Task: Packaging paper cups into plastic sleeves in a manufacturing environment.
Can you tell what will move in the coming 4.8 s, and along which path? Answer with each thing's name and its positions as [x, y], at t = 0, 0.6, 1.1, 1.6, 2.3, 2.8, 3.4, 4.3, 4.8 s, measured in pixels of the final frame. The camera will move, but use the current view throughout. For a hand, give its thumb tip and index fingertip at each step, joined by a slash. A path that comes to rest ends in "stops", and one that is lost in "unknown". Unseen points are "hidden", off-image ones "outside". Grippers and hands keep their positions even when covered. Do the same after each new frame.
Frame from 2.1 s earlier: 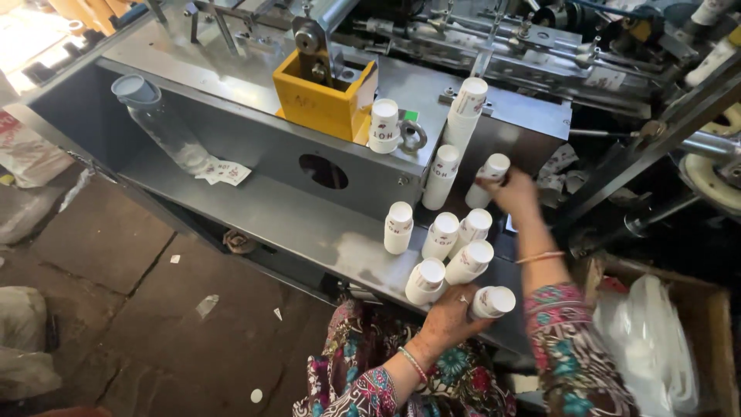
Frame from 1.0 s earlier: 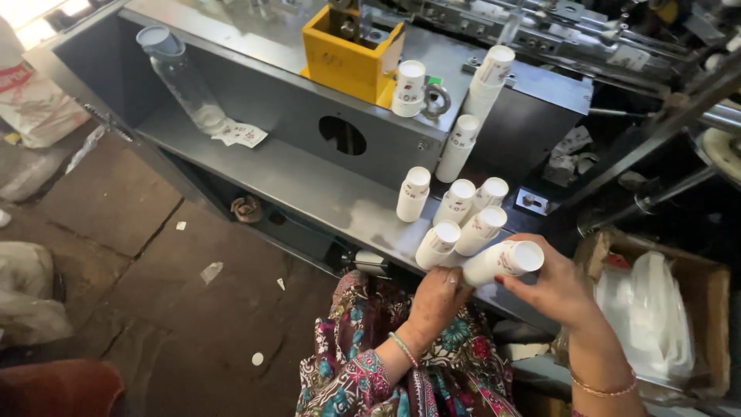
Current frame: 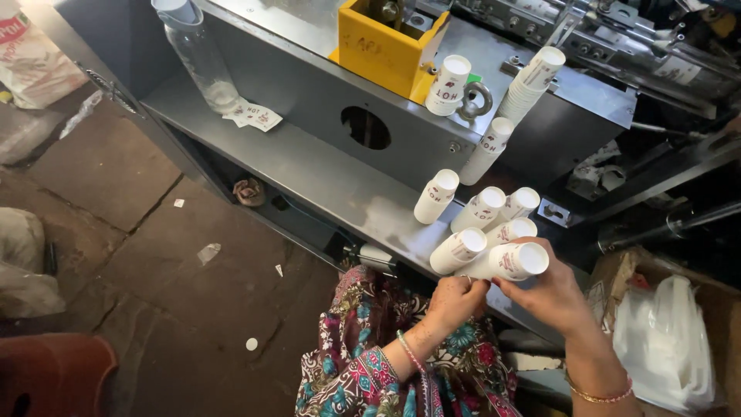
stack of white paper cups: [509, 261] [540, 111] [593, 190] [599, 312] [568, 287] [567, 280] [540, 310] [576, 264] [576, 264]
short stack of white paper cups: [472, 270] [492, 268] [492, 268] [492, 268] [492, 268] [492, 268] [492, 268] [483, 268] [496, 260]
stack of white paper cups: [485, 152] [485, 152] [555, 229] [544, 308] [519, 288] [528, 282] [565, 247] stops
left hand: [486, 281]/[482, 301] [465, 303]/[453, 309] [484, 319]/[482, 313] [528, 324]/[525, 295] [503, 301]/[493, 309] [505, 295]/[507, 317] [492, 299]/[486, 301] [452, 265]/[445, 243] [449, 265]/[448, 233]
right hand: [499, 280]/[515, 243] [514, 132]/[553, 103] [573, 218]/[594, 177] [573, 337]/[570, 288] [536, 308]/[548, 270] [538, 299]/[550, 266] [522, 325]/[534, 289] [479, 287]/[480, 260] [481, 274]/[496, 249]

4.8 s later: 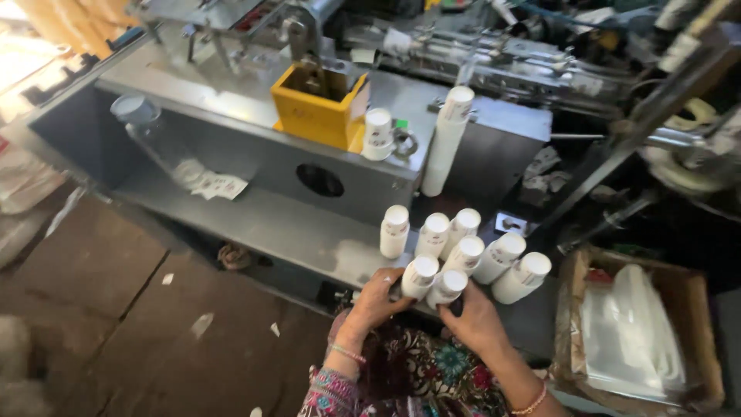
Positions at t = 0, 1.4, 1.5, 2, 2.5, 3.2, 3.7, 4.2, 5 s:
long stack of white paper cups: hidden hidden [677, 172] [474, 339] [529, 312] [487, 272] [509, 269] [513, 313] [460, 285]
left hand: [412, 301]/[407, 270] [370, 261]/[373, 257] [366, 263]/[371, 259] [397, 313]/[407, 317] [426, 306]/[441, 317] [430, 304]/[431, 316] [436, 304]/[438, 322] [455, 310]/[451, 308] [430, 308]/[423, 320]
right hand: [440, 304]/[451, 278] [699, 270]/[707, 222] [639, 301]/[642, 253] [526, 352]/[520, 320] [459, 341]/[453, 305] [443, 304]/[441, 273] [456, 301]/[456, 270] [485, 333]/[491, 305] [457, 317]/[464, 295]

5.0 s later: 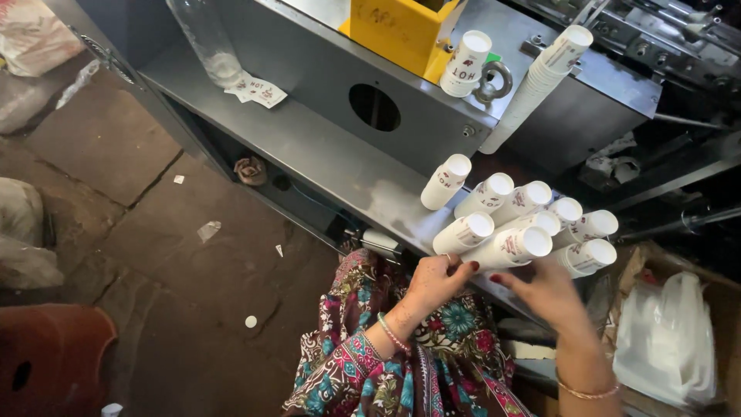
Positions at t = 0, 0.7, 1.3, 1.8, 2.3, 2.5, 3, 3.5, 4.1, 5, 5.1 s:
long stack of white paper cups: [509, 248] [585, 220] [590, 9] hidden hidden hidden hidden hidden hidden hidden hidden
tall stack of white paper cups: [534, 90] [534, 90] [543, 74] [567, 98] [608, 120] [602, 118] outside [546, 285] [560, 265] [555, 253] [553, 256]
left hand: [474, 265]/[461, 274] [493, 262]/[479, 273] [488, 280]/[488, 274] [492, 274]/[493, 265] [489, 275]/[489, 268] [488, 274]/[489, 265] [487, 293]/[485, 270] [526, 301]/[530, 264] [478, 282]/[464, 273] [475, 264]/[473, 282] [474, 264]/[472, 282]
right hand: [496, 278]/[508, 258] [556, 243]/[579, 214] [565, 41]/[614, 5] [559, 114]/[585, 70] [550, 182]/[553, 161] [552, 179]/[561, 156] [617, 223]/[628, 193] [509, 300]/[517, 275] [506, 277]/[521, 247] [495, 267]/[501, 241] [497, 268]/[503, 240]

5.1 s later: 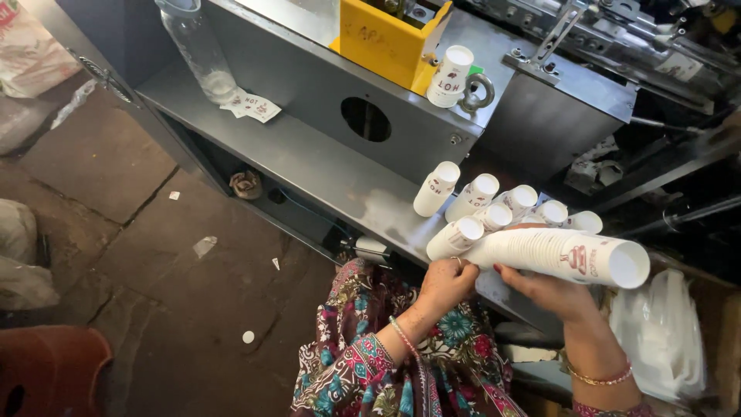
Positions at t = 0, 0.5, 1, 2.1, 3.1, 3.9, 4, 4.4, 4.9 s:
tall stack of white paper cups: [552, 255] [535, 283] [536, 268] [526, 326] [435, 222] [441, 219] stops
small red packet: hidden hidden hidden [668, 271] [650, 269] [582, 340] [583, 341] [577, 345] [587, 348]
left hand: [475, 266]/[474, 284] [468, 281]/[458, 285] [492, 284]/[477, 293] [501, 354]/[497, 323] [429, 236]/[413, 210] [552, 335]/[557, 326] [547, 334]/[551, 328] [532, 339]/[554, 330] [534, 346]/[559, 334]
right hand: [499, 268]/[504, 241] [496, 297]/[505, 278] [514, 292]/[530, 272] [518, 347]/[521, 318] [660, 278]/[658, 274] [582, 339]/[580, 329] [583, 343]/[581, 332] [583, 365]/[575, 343] [577, 359]/[580, 344]

